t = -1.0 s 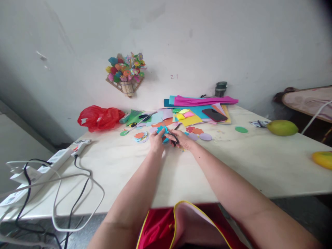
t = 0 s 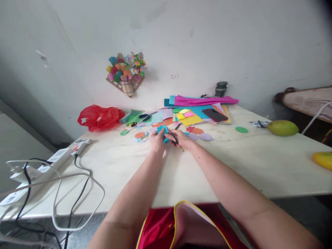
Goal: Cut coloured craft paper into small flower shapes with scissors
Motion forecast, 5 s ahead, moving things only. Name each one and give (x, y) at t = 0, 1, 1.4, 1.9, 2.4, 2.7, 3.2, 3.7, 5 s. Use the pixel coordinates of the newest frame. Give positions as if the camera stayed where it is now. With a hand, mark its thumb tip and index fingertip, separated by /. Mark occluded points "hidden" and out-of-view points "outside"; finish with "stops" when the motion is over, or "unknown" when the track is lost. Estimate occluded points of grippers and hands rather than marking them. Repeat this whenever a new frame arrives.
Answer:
blue paper flower: (162, 131) (165, 131) (168, 132) (172, 138) (166, 133) (162, 130) stops
black-handled scissors: (171, 135) (177, 123) (180, 122) (178, 124) (177, 124) (176, 125) (173, 132) stops
left hand: (165, 127)/(163, 131) (167, 129)/(166, 131) (169, 131)/(168, 132) (173, 136)/(172, 138) (170, 133)/(168, 132) (166, 129)/(164, 129) (163, 127)/(161, 128) stops
right hand: (162, 136)/(167, 137) (171, 129)/(175, 129) (173, 128)/(177, 125) (174, 131)/(177, 126) (172, 132)/(175, 127) (169, 133)/(173, 129) (167, 133)/(171, 137) (166, 135)/(172, 138) (165, 137)/(171, 139)

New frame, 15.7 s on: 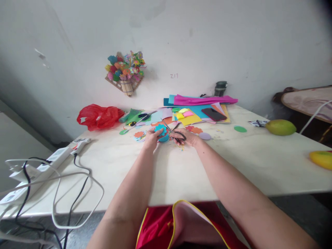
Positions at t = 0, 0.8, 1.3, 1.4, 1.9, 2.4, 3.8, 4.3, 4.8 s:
right hand: (168, 135)/(173, 139) (167, 137)/(173, 139) (167, 138)/(173, 139) (167, 138)/(173, 139) (168, 137)/(173, 138) (168, 137)/(173, 139) (171, 134)/(172, 130) (167, 135)/(172, 138) (167, 135)/(172, 139)

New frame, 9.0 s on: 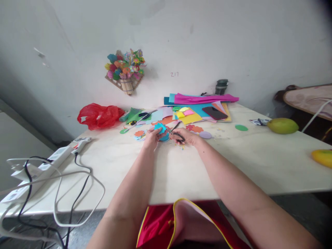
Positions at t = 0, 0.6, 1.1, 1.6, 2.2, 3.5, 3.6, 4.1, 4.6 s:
blue paper flower: (160, 129) (162, 129) (164, 130) (165, 130) (164, 130) (170, 137) (171, 138) (166, 130) (161, 126)
black-handled scissors: (173, 132) (174, 131) (174, 131) (174, 131) (175, 130) (175, 123) (176, 123) (175, 123) (173, 130)
left hand: (163, 128)/(162, 128) (164, 128)/(163, 130) (165, 129)/(162, 131) (166, 130)/(164, 131) (165, 130)/(163, 131) (171, 137)/(171, 137) (171, 137)/(171, 136) (167, 131)/(165, 130) (165, 127)/(163, 127)
right hand: (167, 138)/(172, 138) (168, 136)/(173, 137) (168, 135)/(173, 137) (168, 135)/(173, 136) (168, 134)/(173, 136) (172, 131)/(173, 126) (172, 132)/(173, 126) (171, 131)/(172, 126) (168, 133)/(173, 136)

